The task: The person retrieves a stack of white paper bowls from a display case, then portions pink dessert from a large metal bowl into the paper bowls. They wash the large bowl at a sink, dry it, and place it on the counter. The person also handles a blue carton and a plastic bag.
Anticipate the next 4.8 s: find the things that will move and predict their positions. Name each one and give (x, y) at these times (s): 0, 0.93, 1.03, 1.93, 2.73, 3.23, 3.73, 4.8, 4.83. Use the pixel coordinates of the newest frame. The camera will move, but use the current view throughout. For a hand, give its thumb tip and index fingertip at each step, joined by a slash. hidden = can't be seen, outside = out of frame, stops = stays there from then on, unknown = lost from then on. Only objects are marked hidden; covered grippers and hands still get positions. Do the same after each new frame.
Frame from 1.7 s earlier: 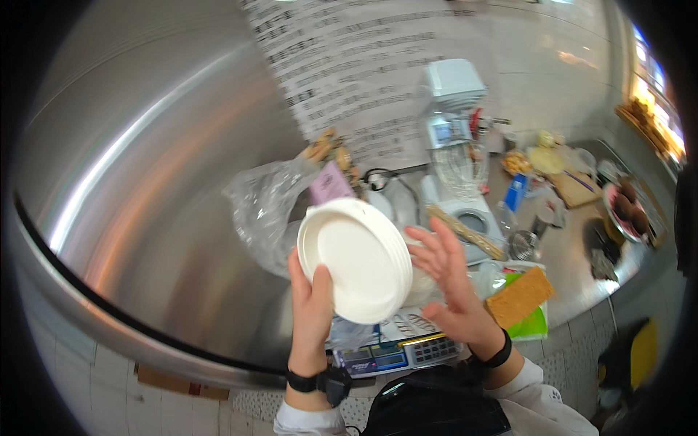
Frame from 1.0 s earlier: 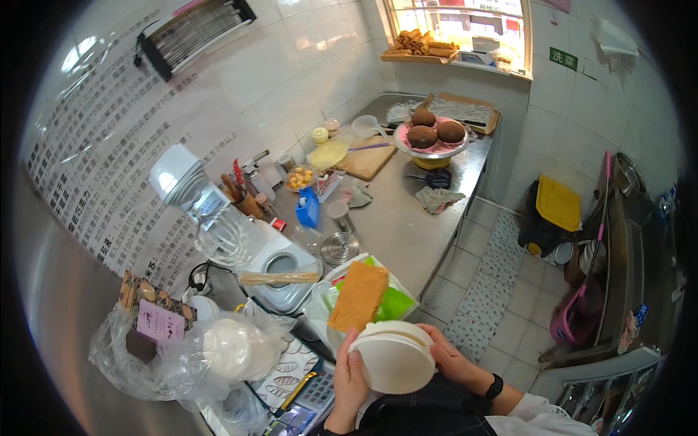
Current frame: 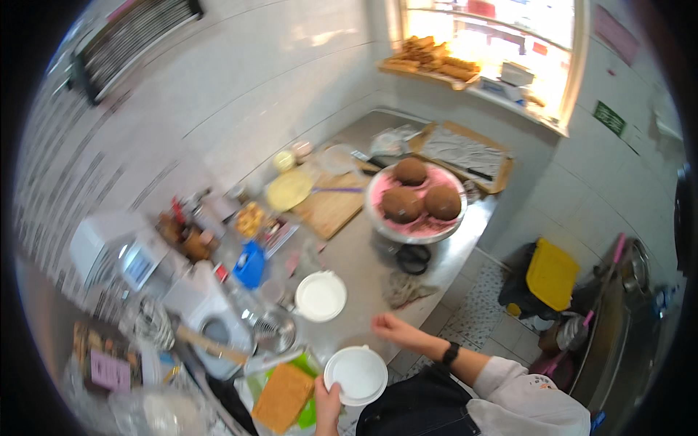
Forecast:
white paper bowl: (356, 375) (365, 332) stops
clear plastic glove: hidden hidden hidden hidden hidden hidden (505, 42) (406, 321) (410, 322)
left hand: (336, 384)/(330, 373) (392, 364)/(386, 365) (397, 363)/(393, 362) (423, 350)/(423, 349) (412, 312)/(409, 310) (406, 314)/(404, 311) (409, 274)/(389, 267) (418, 341)/(416, 344) (416, 338)/(413, 340)
right hand: (375, 327)/(371, 321) (512, 62)/(518, 65) (507, 62)/(515, 64) (500, 59)/(508, 66) (503, 61)/(507, 71) (503, 62)/(504, 63) (508, 35)/(505, 28) (431, 322)/(423, 315) (430, 320)/(421, 312)

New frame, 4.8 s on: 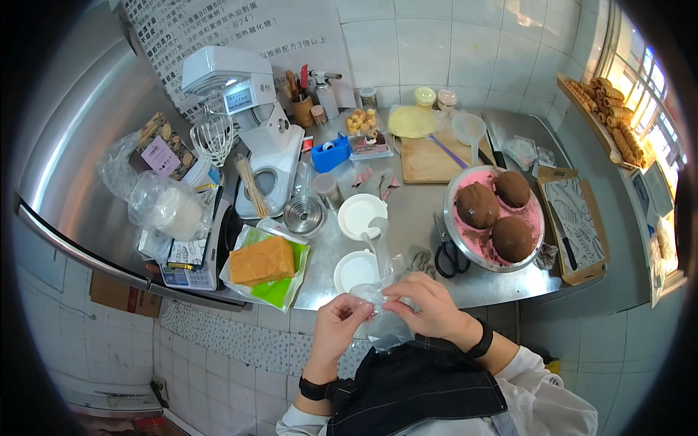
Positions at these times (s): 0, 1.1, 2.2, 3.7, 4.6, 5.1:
clear plastic glove: (377, 294) (386, 280) (435, 239) (527, 290) (557, 295) (524, 269)
left hand: (371, 311)/(367, 310) (364, 301)/(360, 294) (423, 304)/(402, 296) (397, 340)/(396, 335) (500, 327)/(503, 323) (407, 314)/(410, 319)
right hand: (388, 308)/(386, 294) (415, 275)/(431, 274) (436, 258)/(436, 246) (499, 291)/(529, 266) (535, 289)/(590, 262) (492, 259)/(541, 230)

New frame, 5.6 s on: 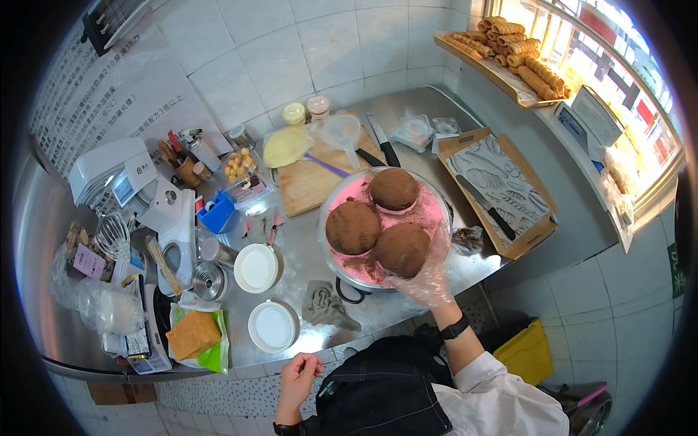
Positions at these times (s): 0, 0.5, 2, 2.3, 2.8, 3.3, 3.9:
white paper bowl: (273, 326) (273, 326) (273, 326) (273, 326) (286, 320) (273, 325) (243, 332)
cocoa-dusted round cake: (402, 250) (407, 244) (390, 281) (281, 324) (271, 320) (236, 332) (236, 332)
clear plastic glove: (428, 277) (433, 272) (432, 303) (322, 334) (303, 330) (281, 332) (362, 344)
left hand: (313, 358)/(319, 362) (315, 358)/(320, 363) (278, 367)/(285, 370) (259, 357)/(266, 357) (280, 342)/(277, 342) (265, 348)/(267, 349) (275, 278)/(274, 276)
right hand: (391, 274)/(439, 228) (395, 264)/(451, 221) (389, 320)/(472, 256) (296, 352)/(324, 279) (285, 338)/(286, 298) (266, 348)/(279, 289) (375, 326)/(345, 299)

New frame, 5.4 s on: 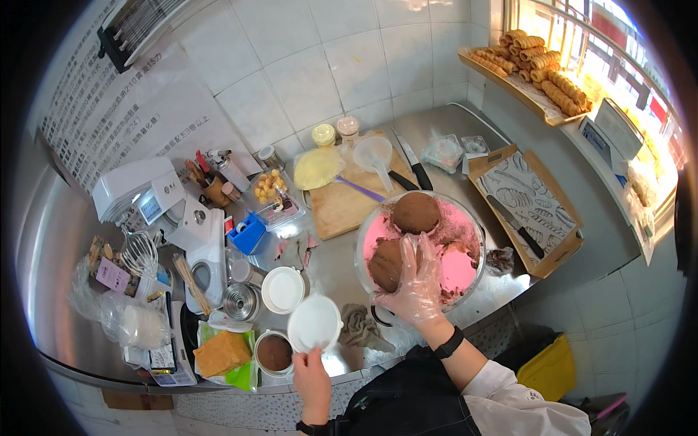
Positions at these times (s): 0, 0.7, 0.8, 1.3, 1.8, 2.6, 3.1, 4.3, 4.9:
white paper bowl: (314, 325) (329, 329) (334, 331) (331, 342) (315, 347) (328, 287) (324, 258) stops
white paper bowl: hidden hidden hidden hidden hidden hidden (282, 289) (330, 343) (328, 357)
cocoa-dusted round cake: (390, 265) (400, 254) (388, 270) (329, 330) (305, 346) (327, 286) (323, 257) stops
cocoa-dusted round cake: (416, 213) (416, 213) (416, 213) (416, 213) (416, 213) (416, 213) (416, 213) (448, 244) (436, 268)
clear plastic glove: (417, 286) (430, 282) (424, 297) (365, 341) (347, 355) (457, 344) (518, 345) (477, 259) (475, 285)
left hand: (319, 358)/(317, 350) (330, 364)/(332, 354) (334, 364)/(337, 355) (327, 366)/(329, 369) (313, 370)/(315, 367) (319, 308)/(321, 297) (309, 285)/(302, 284) (329, 377)/(329, 368) (334, 389)/(333, 379)
right hand: (381, 297)/(409, 238) (391, 280)/(440, 217) (382, 302)/(436, 232) (334, 358)/(358, 290) (319, 372)/(326, 313) (489, 326)/(456, 289) (553, 323)/(532, 294) (444, 271)/(470, 211) (450, 301)/(482, 217)

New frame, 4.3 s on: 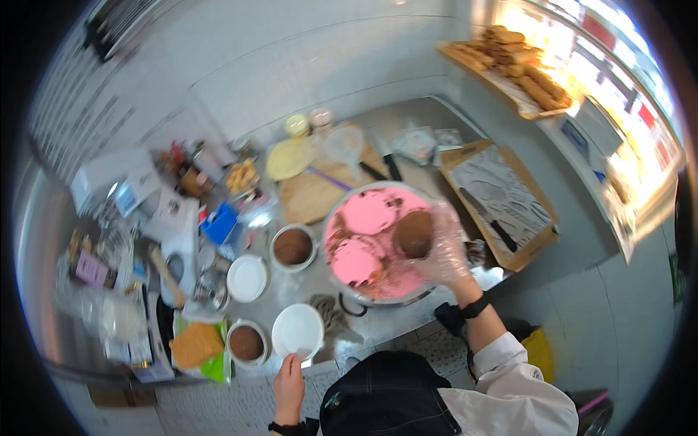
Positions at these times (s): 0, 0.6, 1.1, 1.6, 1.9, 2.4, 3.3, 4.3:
white paper bowl: (298, 332) (299, 347) (287, 354) (281, 352) (282, 336) (280, 303) stops
cocoa-dusted round cake: (414, 234) (393, 260) (278, 360) (278, 353) (279, 337) (278, 303) stops
clear plastic glove: (445, 251) (439, 276) (327, 351) (321, 350) (377, 342) (425, 343) (397, 327) (303, 349)
left hand: (299, 367)/(299, 358) (305, 380)/(304, 370) (303, 390)/(301, 382) (297, 385)/(295, 380) (297, 365)/(294, 362) (286, 329)/(281, 321) (379, 339)/(361, 335) (280, 347)/(289, 341)
right hand: (412, 261)/(437, 202) (412, 291)/(448, 207) (308, 374)/(290, 323) (303, 377)/(291, 318) (366, 334)/(355, 310) (432, 321)/(416, 303) (394, 299)/(399, 282) (349, 381)/(331, 371)

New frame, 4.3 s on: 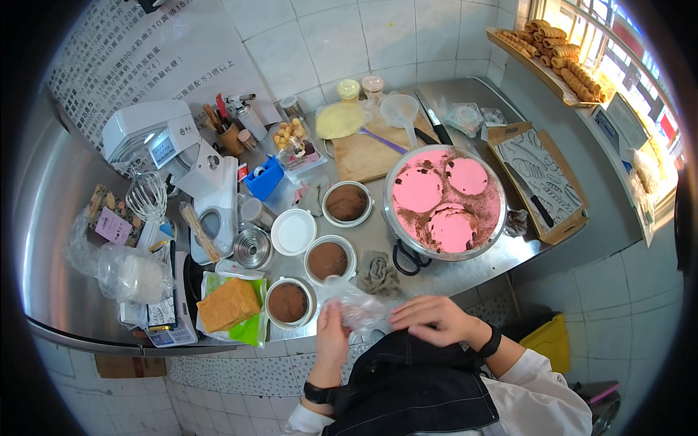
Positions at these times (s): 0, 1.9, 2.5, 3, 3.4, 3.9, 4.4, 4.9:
round metal cake turntable with pink top: (445, 203) (445, 203) (445, 203) (445, 203) (445, 203) (445, 203) (443, 202) (419, 203)
clear plastic glove: (357, 305) (356, 347) (324, 371) (364, 351) (397, 332) (468, 292) (535, 337) (550, 392)
grey cleaning rag: (377, 274) (490, 270) (389, 303) (515, 245) (529, 246) stops
crumpled chocolate-stained plastic bag: (516, 222) (516, 222) (516, 222) (516, 222) (519, 212) (525, 239) (545, 337) (556, 389)
left hand: (332, 304)/(342, 297) (354, 346)/(350, 336) (321, 365)/(324, 360) (333, 354)/(335, 343) (401, 336)/(398, 324) (459, 294)/(459, 280) (437, 265)/(438, 250) (415, 227)/(412, 215)
right hand: (413, 335)/(396, 324) (496, 280)/(492, 268) (403, 313)/(393, 303) (494, 256)/(502, 242) (506, 245)/(511, 226) (524, 249)/(527, 242) (537, 346)/(549, 328) (553, 390)/(556, 381)

